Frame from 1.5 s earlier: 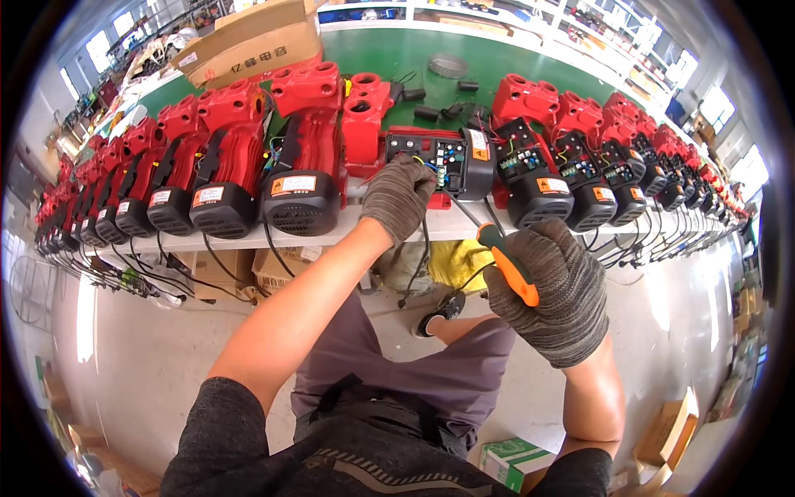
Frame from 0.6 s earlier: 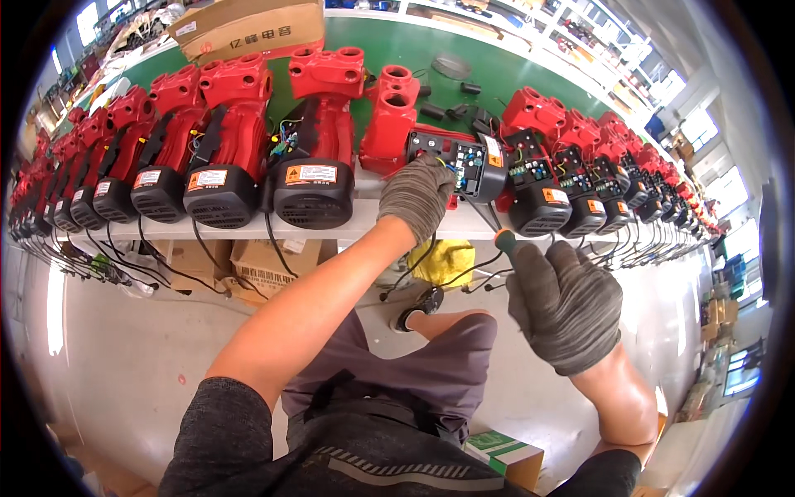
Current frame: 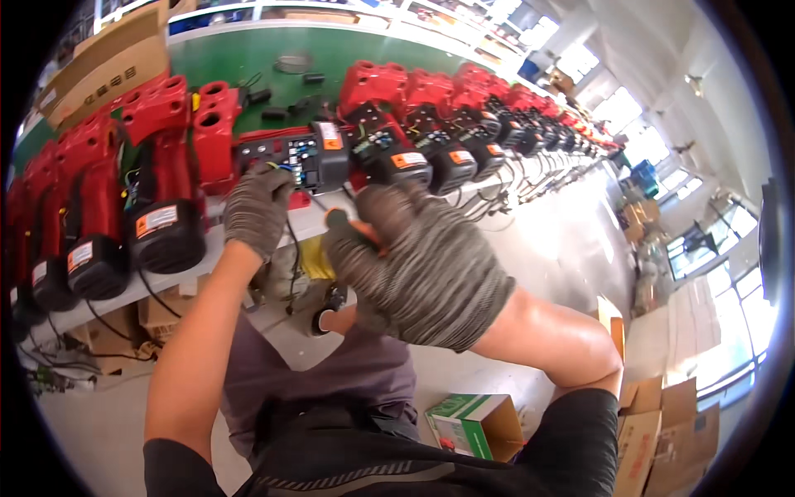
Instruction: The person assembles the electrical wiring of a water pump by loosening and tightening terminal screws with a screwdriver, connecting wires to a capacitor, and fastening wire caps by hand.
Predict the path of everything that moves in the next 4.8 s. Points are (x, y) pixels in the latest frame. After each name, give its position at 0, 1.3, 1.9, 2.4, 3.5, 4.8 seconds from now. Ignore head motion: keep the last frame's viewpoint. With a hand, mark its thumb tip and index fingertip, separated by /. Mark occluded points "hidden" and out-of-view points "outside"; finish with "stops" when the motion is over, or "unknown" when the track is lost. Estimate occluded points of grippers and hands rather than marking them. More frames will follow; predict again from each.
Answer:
orange and green screwdriver: (335, 217) (356, 207) (344, 217) (345, 218) (358, 198) (388, 320)
left hand: (291, 186)/(292, 178) (295, 186)/(294, 177) (295, 184)/(295, 176) (302, 185)/(300, 179) (307, 183)/(308, 175) (284, 189)/(284, 182)
right hand: (350, 289)/(339, 222) (392, 238)/(377, 202) (385, 247)/(359, 218) (390, 253)/(363, 223) (397, 235)/(390, 223) (399, 331)/(385, 309)

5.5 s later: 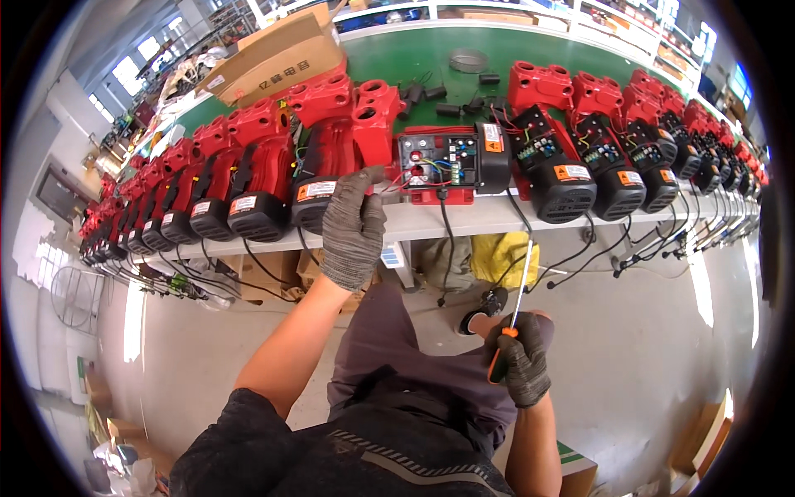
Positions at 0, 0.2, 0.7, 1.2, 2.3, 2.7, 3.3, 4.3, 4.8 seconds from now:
orange and green screwdriver: (511, 329) (500, 323) (480, 326) (490, 319) (463, 206) (471, 163) hidden hidden hidden
black cylindrical capacitor with leads: hidden hidden hidden hidden hidden hidden hidden (437, 96) (457, 272)
red pump wires: (397, 185) (392, 186) (397, 182) (404, 174) (443, 187) (453, 183) (452, 197) (413, 178) (409, 181)
left hand: (376, 197)/(381, 172) (368, 195)/(369, 169) (384, 181)/(390, 179) (391, 183)/(399, 163) (430, 195)/(439, 175) (438, 187)/(440, 175) (433, 194)/(430, 180) (382, 153)/(392, 142) (461, 298)/(475, 250)
right hand: (501, 337)/(501, 322) (480, 323)/(482, 317) (460, 323)/(464, 323) (471, 312)/(467, 311) (446, 200)/(452, 197) (453, 159)/(470, 166) (451, 123)/(455, 124) (496, 59)/(463, 54) (513, 218)/(488, 200)

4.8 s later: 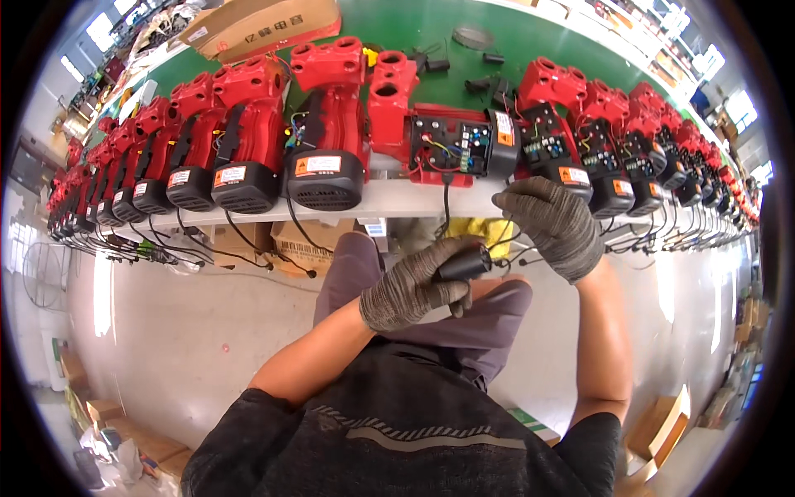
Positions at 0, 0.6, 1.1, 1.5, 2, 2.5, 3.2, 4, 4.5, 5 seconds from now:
black cylindrical capacitor with leads: (463, 263) (449, 274) (454, 288) (449, 281) (435, 278) (465, 265) hidden hidden hidden hidden
red pump wires: (420, 165) (420, 165) (420, 165) (420, 165) (420, 165) (420, 165) (421, 168) (440, 174) stops
left hand: (467, 289)/(481, 242) (452, 293)/(454, 243) (446, 278)/(472, 245) (437, 261)/(466, 248) (437, 262)/(442, 252) (455, 253)/(454, 244) (388, 202)/(390, 193) (433, 186)/(440, 166) (437, 186)/(439, 173) (432, 181)/(435, 172)
right hand: (522, 217)/(501, 197) (495, 247)/(483, 231) (492, 246)/(474, 238) (486, 233)/(482, 223) (491, 244)/(487, 244) (471, 247)/(466, 246) (417, 193)/(430, 188) (446, 188)/(442, 184) (450, 185)/(452, 176) (448, 191)/(450, 178)

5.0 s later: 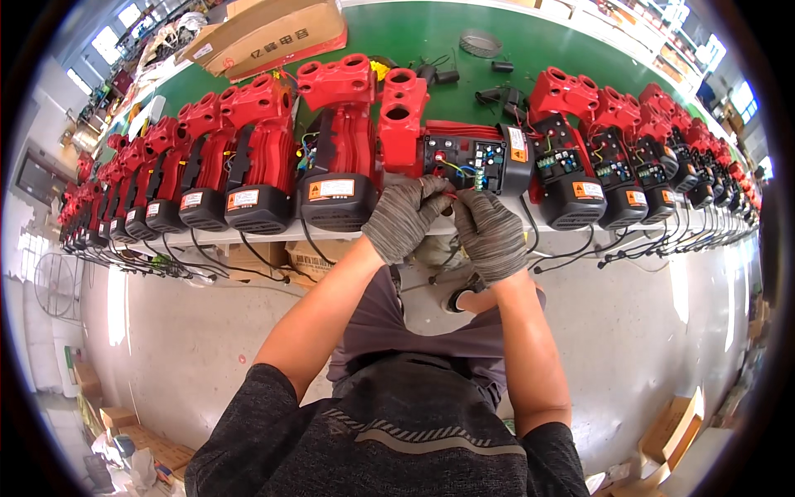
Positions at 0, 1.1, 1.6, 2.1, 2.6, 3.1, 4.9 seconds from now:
right hand: (463, 208)/(463, 195) (462, 208)/(462, 195) (459, 212)/(454, 215) (453, 209)/(457, 207) (462, 211)/(462, 197) (469, 208)/(464, 195) (471, 196)/(471, 198)

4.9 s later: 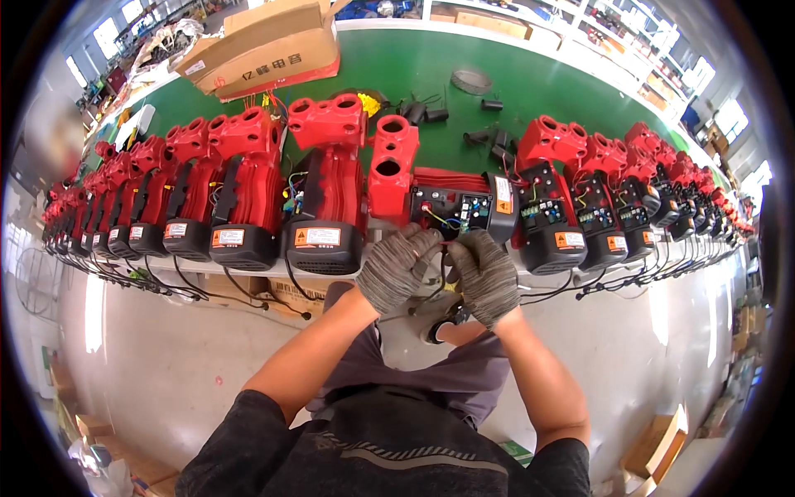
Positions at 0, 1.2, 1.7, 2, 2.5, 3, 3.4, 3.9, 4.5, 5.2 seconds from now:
orange and green screwdriver: hidden hidden (489, 97) (586, 247) (526, 296) (515, 292) (486, 293) (495, 294) (497, 302) (488, 305)
left hand: (433, 253)/(437, 236) (431, 271)/(437, 251) (430, 254)/(433, 240) (439, 238)/(437, 229) (442, 228)/(440, 224) (445, 229)/(441, 226) (450, 229)/(441, 227) (451, 229)/(443, 227) (451, 226)/(443, 223) (451, 222)/(442, 219)
right hand: (455, 246)/(455, 247) (454, 196)/(460, 192) (490, 111)/(498, 104) (609, 273)/(633, 246) (543, 316)/(581, 318) (531, 310)/(567, 311) (502, 314)/(513, 294) (520, 325)/(529, 298) (515, 328)/(526, 308) (509, 333)/(519, 308)

